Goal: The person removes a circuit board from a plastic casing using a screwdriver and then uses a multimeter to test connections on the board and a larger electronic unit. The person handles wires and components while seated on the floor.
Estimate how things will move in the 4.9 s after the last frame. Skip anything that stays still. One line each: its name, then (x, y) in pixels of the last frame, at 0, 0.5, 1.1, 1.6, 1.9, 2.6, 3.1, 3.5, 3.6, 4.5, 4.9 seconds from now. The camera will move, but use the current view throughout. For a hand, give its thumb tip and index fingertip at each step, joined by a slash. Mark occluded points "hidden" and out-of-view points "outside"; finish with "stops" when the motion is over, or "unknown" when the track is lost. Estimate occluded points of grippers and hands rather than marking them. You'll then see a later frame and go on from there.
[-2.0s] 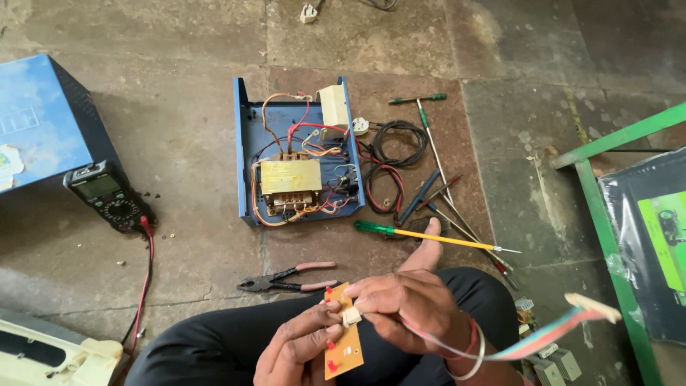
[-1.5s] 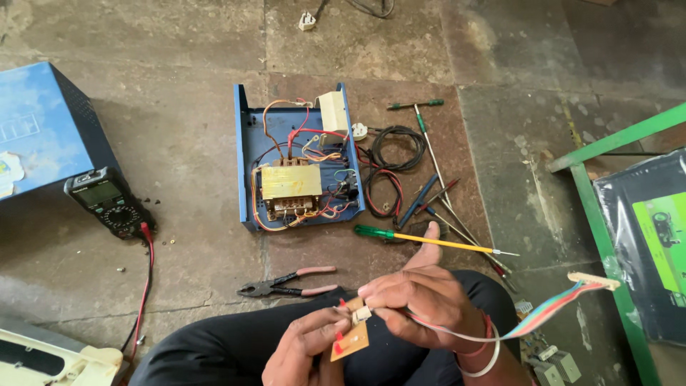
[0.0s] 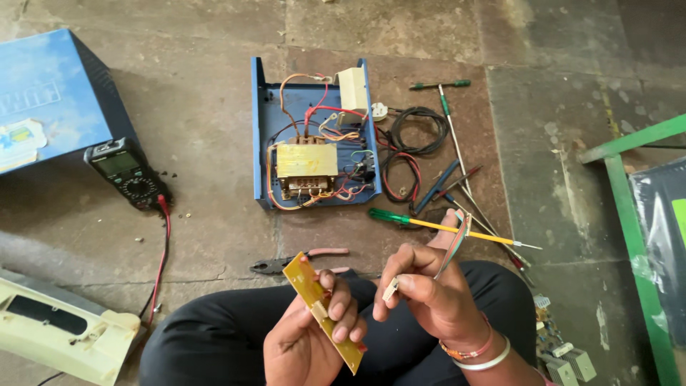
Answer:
small LED circuit board: (324, 312) (339, 337) (306, 293) (321, 291) (319, 321) (340, 329) (357, 317) (368, 312) (368, 310) (386, 301) (387, 300)
multicolored ribbon cable with white connectors: (450, 255) (461, 255) (447, 313) (460, 287) (457, 331) (465, 343) (458, 321) (476, 326) (482, 323) (511, 295) (507, 299)
left hand: (306, 306)/(327, 281) (322, 341)/(344, 316) (293, 286)/(317, 265) (322, 299)/(319, 281) (321, 319)/(317, 308) (333, 341)/(326, 338) (361, 341)/(359, 334) (382, 331)/(363, 313) (381, 331)/(362, 313) (386, 330)/(396, 322) (388, 329)/(393, 321)
right hand: (405, 280)/(393, 291) (404, 282)/(389, 285) (350, 325)/(356, 312) (362, 290)/(367, 283) (362, 303)/(371, 287) (370, 315)/(376, 302) (376, 313)/(379, 300) (386, 315)/(389, 299) stops

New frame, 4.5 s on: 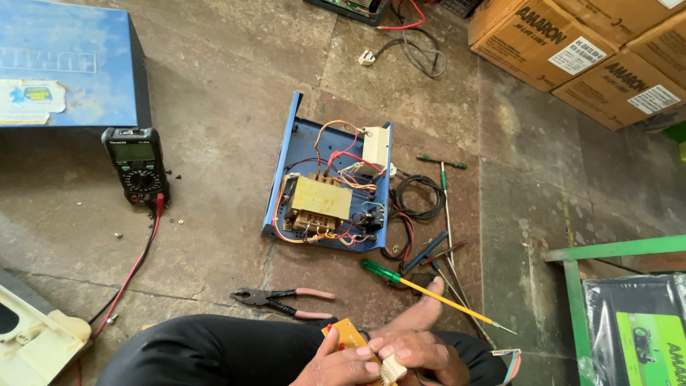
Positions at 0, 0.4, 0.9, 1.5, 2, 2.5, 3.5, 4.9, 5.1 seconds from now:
small LED circuit board: (364, 354) (365, 354) (363, 359) (359, 359) (358, 361) (335, 326) (336, 305) (348, 322) (361, 361)
multicolored ribbon cable with white connectors: (512, 368) (512, 371) (506, 373) (511, 374) (508, 373) (425, 270) (417, 302) (398, 306) (391, 309)
left hand: (359, 385)/(370, 378) (361, 385)/(368, 376) (356, 376)/(365, 369) (356, 368)/(358, 358) (351, 380)/(356, 367) (329, 327)/(329, 305) (334, 314)/(338, 313) (312, 295)/(312, 297) (357, 297)/(360, 286)
right hand: (394, 368)/(404, 357) (393, 368)/(402, 356) (385, 368)/(393, 353) (390, 380)/(393, 359) (386, 380)/(391, 365) (408, 309)/(386, 298) (477, 261)/(450, 255) (441, 257)/(417, 248) (429, 253)/(406, 245)

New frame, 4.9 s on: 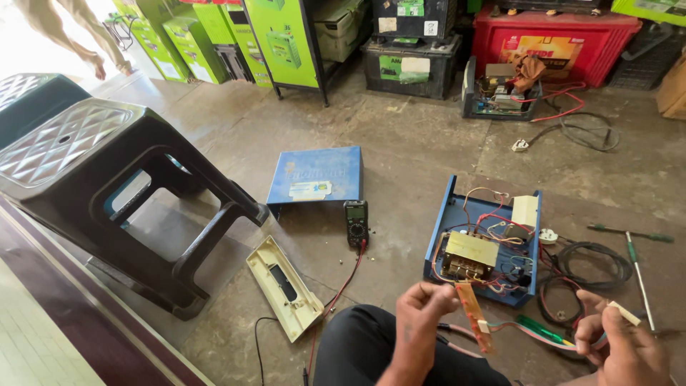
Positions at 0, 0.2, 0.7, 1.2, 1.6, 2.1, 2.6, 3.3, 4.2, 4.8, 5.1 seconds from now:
small LED circuit board: (473, 316) (472, 332) hidden hidden hidden outside (463, 360) (495, 373) (506, 372) (488, 368) (484, 356)
multicolored ribbon cable with white connectors: (541, 337) (535, 340) (528, 321) (522, 304) (518, 293) (526, 311) (478, 297) (457, 288) (464, 288) (457, 283) (457, 278)
left hand: (442, 286)/(445, 294) (465, 280)/(472, 280) (532, 336)/(543, 330) (526, 313)/(519, 309) (497, 279)/(492, 273) (477, 283)/(491, 277) (443, 259)/(453, 256) (412, 243)/(422, 241) (465, 271)/(475, 270) (457, 265)/(463, 261) (455, 260)/(461, 256)
right hand: (612, 309)/(586, 301) (608, 312)/(581, 305) (536, 325)/(532, 314) (538, 324)/(537, 317) (535, 311)/(533, 303) (522, 318)/(519, 322) (492, 338)/(483, 321) (512, 346)/(502, 340) (515, 346)/(511, 340) (501, 340)/(497, 328) (495, 346)/(502, 325)

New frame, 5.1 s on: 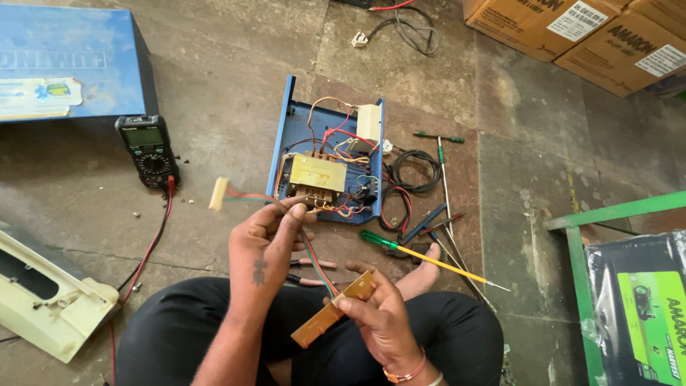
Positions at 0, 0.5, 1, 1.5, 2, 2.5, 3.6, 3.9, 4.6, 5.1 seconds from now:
small LED circuit board: (333, 309) (364, 280) (376, 269) (385, 255) (392, 251) (384, 247) (329, 228) (320, 215) (330, 184) (317, 182)
multicolored ribbon cable with white connectors: (300, 228) (354, 191) (380, 193) (406, 185) (406, 330) (395, 325) (361, 200) (317, 175) (326, 144) (315, 147)
left hand: (300, 211)/(305, 200) (346, 257)/(351, 266) (339, 256)/(348, 262) (343, 270)/(353, 236) (349, 250)/(344, 252) (341, 240)/(344, 244) (340, 248)/(342, 219) (323, 238)/(319, 207) (323, 190)/(329, 175) (274, 202)/(265, 173)
right hand: (345, 300)/(347, 267) (389, 271)/(381, 255) (411, 263)/(398, 244) (424, 260)/(411, 238) (433, 258)/(416, 258) (423, 257)/(407, 260) (374, 277)/(366, 255) (355, 280)/(355, 257) (345, 276)/(347, 257) (343, 281)/(345, 262)

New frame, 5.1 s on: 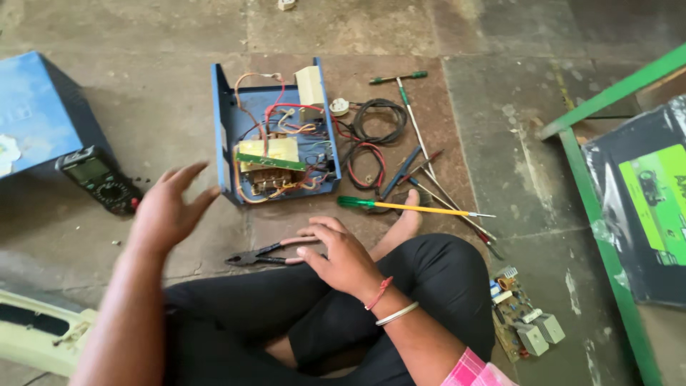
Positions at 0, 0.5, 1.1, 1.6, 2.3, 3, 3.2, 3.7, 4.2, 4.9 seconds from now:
small LED circuit board: (270, 162) (270, 162) (270, 162) (270, 162) (270, 162) (270, 162) (270, 162) (255, 155) stops
multicolored ribbon cable with white connectors: (260, 127) (260, 127) (260, 127) (260, 127) (260, 127) (260, 127) (260, 127) (247, 114) (232, 108) (228, 103)
red multimeter probe: hidden hidden outside (118, 385) (267, 154) (310, 151) (305, 163) (294, 170) (284, 141) (277, 145)
black multimeter probe: hidden outside outside outside (247, 158) (182, 162) (204, 168) (225, 167) hidden hidden
left hand: (218, 195)/(202, 168) outside outside outside (257, 169)/(264, 162) (181, 163)/(180, 144) (207, 163)/(207, 151) (230, 163)/(227, 155) (232, 169)/(236, 158) (225, 174)/(236, 163)
right hand: (303, 252)/(303, 233) (303, 271)/(300, 248) (315, 266)/(312, 245) (325, 261)/(321, 236) (276, 174)/(266, 159) (298, 152)/(298, 129) (293, 159)/(285, 140) (291, 162)/(279, 146) (268, 137)/(263, 122) (257, 151)/(254, 150)

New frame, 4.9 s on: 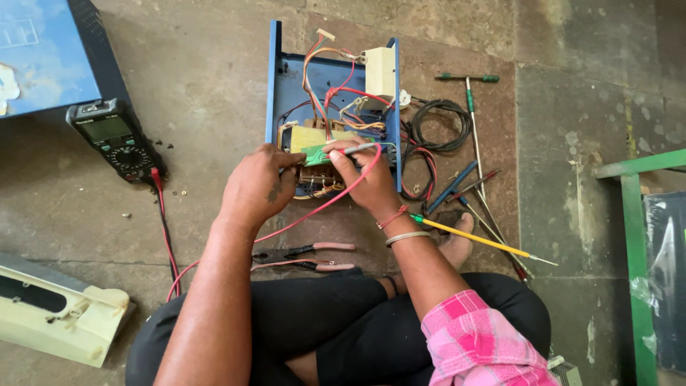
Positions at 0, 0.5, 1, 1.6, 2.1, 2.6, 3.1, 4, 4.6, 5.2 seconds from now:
small LED circuit board: (326, 153) (328, 152) (320, 152) (298, 157) (299, 158) (297, 155) (299, 155) (317, 152) stops
multicolored ribbon cable with white connectors: (308, 86) (307, 89) (300, 89) (314, 123) (313, 118) (306, 110) (305, 107) (312, 104) stops
red multimeter probe: (354, 149) (346, 155) (341, 153) (335, 144) (336, 146) (334, 147) (336, 143) (366, 129) stops
right hand: (334, 153)/(328, 149) (325, 162)/(321, 155) (321, 160)/(317, 155) (318, 153)/(315, 147) (317, 155)/(315, 150) (312, 156)/(310, 151) (314, 154)/(311, 150) (348, 134)/(341, 132) (341, 137)/(336, 135) (341, 138)/(338, 136)

